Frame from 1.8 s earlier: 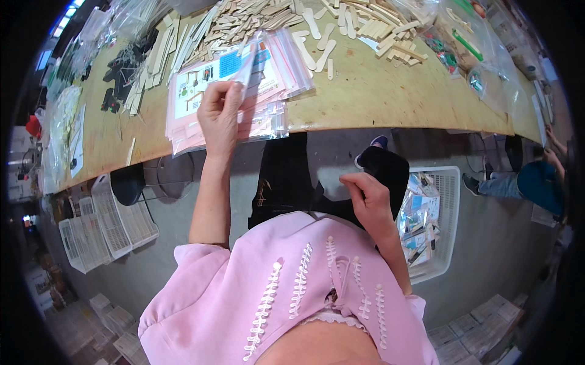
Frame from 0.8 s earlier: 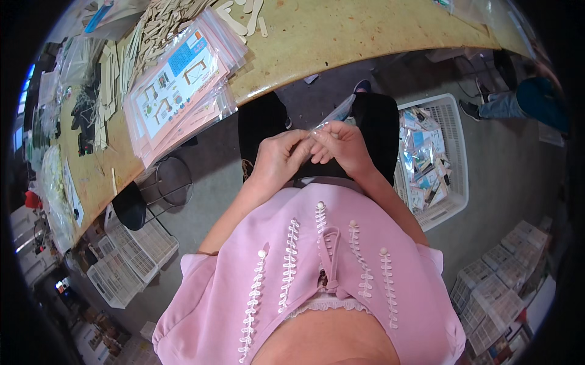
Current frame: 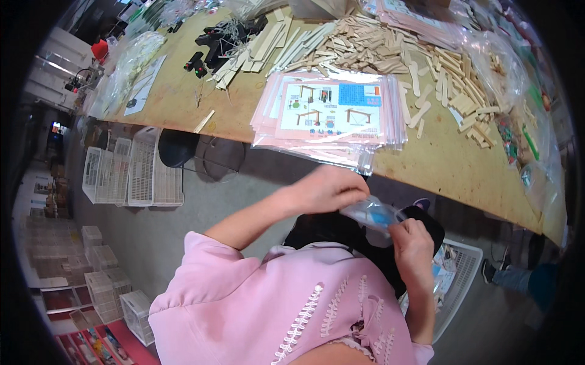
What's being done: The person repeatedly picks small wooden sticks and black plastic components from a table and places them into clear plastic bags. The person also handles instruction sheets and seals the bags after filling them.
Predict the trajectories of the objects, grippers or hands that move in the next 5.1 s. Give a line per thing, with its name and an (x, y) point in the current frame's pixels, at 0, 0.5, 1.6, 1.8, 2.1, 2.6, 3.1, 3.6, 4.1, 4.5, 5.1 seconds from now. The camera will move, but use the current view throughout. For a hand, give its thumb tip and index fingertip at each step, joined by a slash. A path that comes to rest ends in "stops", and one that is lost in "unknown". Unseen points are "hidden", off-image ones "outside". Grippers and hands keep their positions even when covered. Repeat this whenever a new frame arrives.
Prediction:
clear zip bag with instruction sheet: (370, 214) (363, 213) (367, 209) (366, 206) (371, 193) (370, 202) (375, 208) (378, 212) (378, 207) (373, 203) (382, 192)
wide wooden slats: hidden (270, 35) (265, 34) (261, 35) (315, 120) hidden hidden hidden hidden hidden hidden
black battery box with wires: hidden hidden hidden hidden hidden (200, 39) (199, 29) (153, 2) outside outside (413, 29)
left hand: (359, 190)/(361, 187) (270, 53)/(261, 54) (272, 56)/(261, 56) (253, 43)/(251, 49) (296, 107)/(299, 108) (294, 70)/(298, 60) (201, 31)/(196, 34) (158, 5)/(156, 7) outside outside (284, 6)/(349, 1)
right hand: (395, 235)/(394, 230) (390, 235)/(387, 229) (389, 224)/(388, 217) (390, 222)/(389, 215) (393, 212)/(395, 209) (392, 219)/(391, 214) (397, 226)/(397, 220) (397, 230)/(399, 226) (396, 226)/(398, 222) (395, 224)/(397, 221) (395, 218)/(398, 215)

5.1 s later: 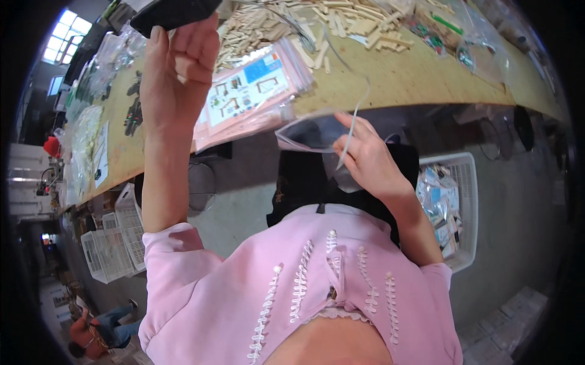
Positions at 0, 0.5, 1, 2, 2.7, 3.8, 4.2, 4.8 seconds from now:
clear zip bag with instruction sheet: (314, 133) (326, 132) (315, 154) (310, 143) (321, 150) (319, 148) (336, 148) (351, 153)
black battery box with wires: (174, 12) (285, 108) (296, 147) (318, 129) hidden hidden hidden hidden
long thin wooden sticks: hidden hidden hidden (290, 125) (323, 157) (320, 158) (332, 158) (348, 165)
short flat wooden sticks: hidden hidden hidden hidden (217, 66) (254, 89) hidden hidden
rounded wooden craft stick: hidden hidden hidden (323, 55) (323, 55) (323, 55) (323, 55) (306, 50)
left hand: (141, 43)/(175, 14) (250, 113)/(260, 86) (301, 135)/(306, 120) (247, 131)/(243, 126) (216, 76)/(213, 69) (248, 85)/(248, 82) (329, 83)/(328, 79) (314, 42)/(308, 42)
right hand: (340, 150)/(342, 146) (348, 154)/(349, 151) (342, 167)/(340, 163) (341, 151)/(339, 148) (348, 165)/(347, 161) (349, 164)/(348, 159) (359, 168)/(359, 163) (372, 173)/(373, 169)

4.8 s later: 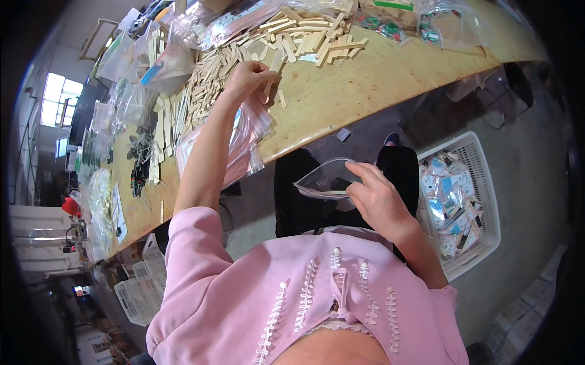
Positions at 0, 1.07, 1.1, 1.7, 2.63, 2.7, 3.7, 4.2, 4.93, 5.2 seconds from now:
clear zip bag with instruction sheet: (327, 180) (353, 152) (354, 150) (358, 156) (366, 154) (366, 154) (379, 139) (376, 147) (388, 139) (388, 137)
thick wooden sticks: hidden (322, 42) (329, 47) (394, 152) (400, 145) (401, 145) (418, 134) (420, 143) (433, 139) (430, 137)
small wooden pieces: hidden hidden hidden hidden outside outside (329, 5) hidden hidden hidden
small packet of green and red parts: hidden hidden hidden (394, 30) (394, 30) (394, 30) (394, 30) (394, 30) (400, 37) (402, 40)
left hand: (273, 74)/(268, 75) (311, 50)/(305, 50) (315, 57)/(310, 56) outside (328, 6)/(325, 6) (327, 6)/(324, 5) (326, 8)/(327, 0) outside (417, 46)/(422, 42) (394, 49)/(413, 43)
right hand: (353, 194)/(353, 191) (385, 170)/(387, 168) (388, 169)/(389, 166) (393, 169)/(395, 166) (402, 162)/(403, 157) (402, 162)/(403, 157) (416, 152)/(418, 146) (415, 157)/(417, 156) (430, 155)/(433, 154) (426, 154)/(428, 154)

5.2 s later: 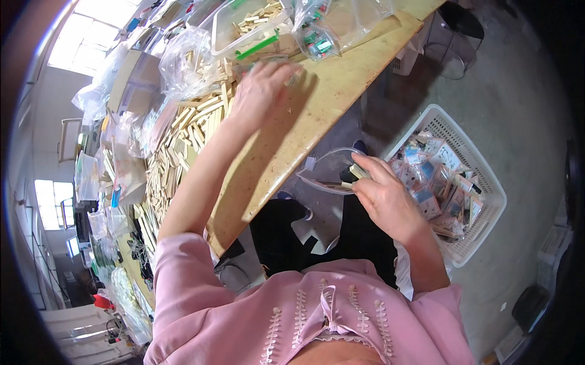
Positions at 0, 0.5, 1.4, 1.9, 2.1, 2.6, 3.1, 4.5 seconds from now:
clear zip bag with instruction sheet: (331, 172) (322, 186) (293, 237) (308, 226) (308, 229) (335, 220) (421, 204) hidden
clear zip bag with instruction sheet: (194, 232) (194, 232) (194, 232) (194, 232) (194, 232) (194, 232) (190, 231) (300, 221)
thick wooden sticks: (358, 172) (341, 198) hidden hidden hidden hidden hidden hidden
small packet of green and red parts: (291, 75) (301, 156) hidden hidden hidden hidden hidden hidden
left hand: (286, 91)/(301, 73) (291, 166)/(293, 149) (233, 264)/(240, 263) (265, 252)/(260, 252) (267, 251)/(262, 251) (276, 260)/(267, 261) (206, 230)/(201, 226) (292, 255)/(295, 255)
right hand: (359, 193)/(361, 191) (347, 214)/(344, 209) (289, 242)/(284, 236) (278, 243)/(278, 243) (283, 242)/(283, 241) (319, 228)/(315, 226) (463, 199)/(464, 191) (292, 253)/(296, 260)

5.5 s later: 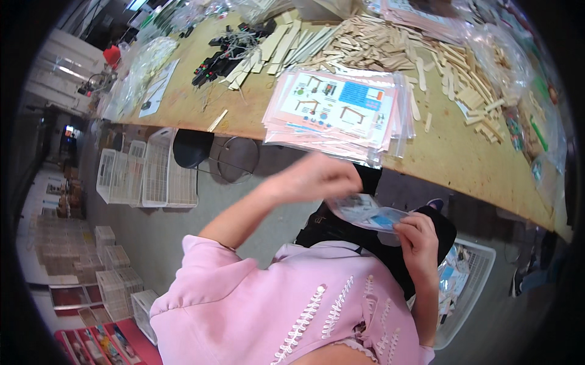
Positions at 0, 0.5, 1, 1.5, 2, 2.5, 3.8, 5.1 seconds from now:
clear zip bag with instruction sheet: (367, 214) (365, 202) (372, 197) (378, 201) (384, 183) (378, 194) (383, 203) (376, 202)
wide wooden slats: (287, 42) (286, 39) (300, 48) (290, 57) (385, 171) hidden hidden hidden
black battery box with wires: hidden hidden hidden hidden hidden hidden (150, 16) outside
left hand: (352, 185)/(354, 183) (285, 57)/(273, 59) (280, 66)/(275, 65) (279, 66)/(277, 64) (332, 145)/(343, 135) (243, 67)/(243, 59) (155, 11)/(157, 12) outside
right hand: (400, 232)/(400, 227) (398, 221)/(397, 215) (396, 216)/(397, 209) (401, 220)/(401, 215) (407, 209)/(408, 205) (407, 217)/(405, 211) (406, 225)/(407, 220) (396, 222)/(398, 218)

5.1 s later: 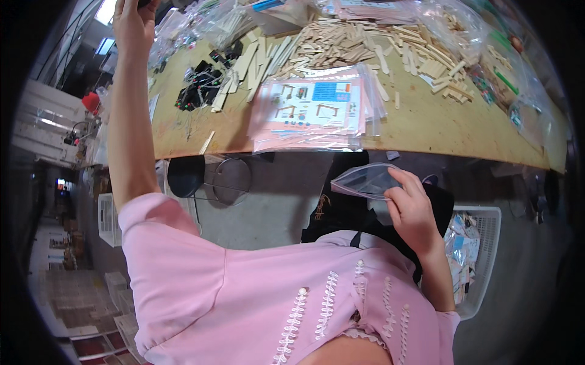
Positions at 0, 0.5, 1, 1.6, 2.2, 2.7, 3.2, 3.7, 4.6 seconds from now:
clear zip bag with instruction sheet: (366, 182) (375, 167) (374, 174) (374, 185) (381, 179) (394, 174) (391, 183) (403, 193) (405, 195)
black battery box with wires: (144, 4) (321, 117) (358, 160) (371, 195) (389, 185) (404, 185) (406, 196) (411, 207) (412, 209)
long thin wooden sticks: hidden hidden hidden hidden (283, 48) (301, 79) (391, 186) (396, 198) (399, 201)
rounded wooden craft stick: hidden hidden hidden hidden (382, 91) (382, 91) (384, 86) (385, 82) (402, 106)
left hand: outside (311, 139)/(332, 86) (347, 174)/(372, 146) (361, 196)/(365, 183) (282, 59)/(277, 60) (292, 71)/(295, 69) (389, 101)/(392, 95) (386, 82)/(375, 77) (396, 106)/(396, 100)
right hand: (390, 197)/(391, 194) (394, 194)/(396, 192) (390, 199)/(393, 196) (385, 201)/(387, 199) (400, 199)/(401, 196) (412, 198)/(414, 194) (410, 210)/(412, 205) (416, 217)/(418, 213) (418, 217)/(420, 214)

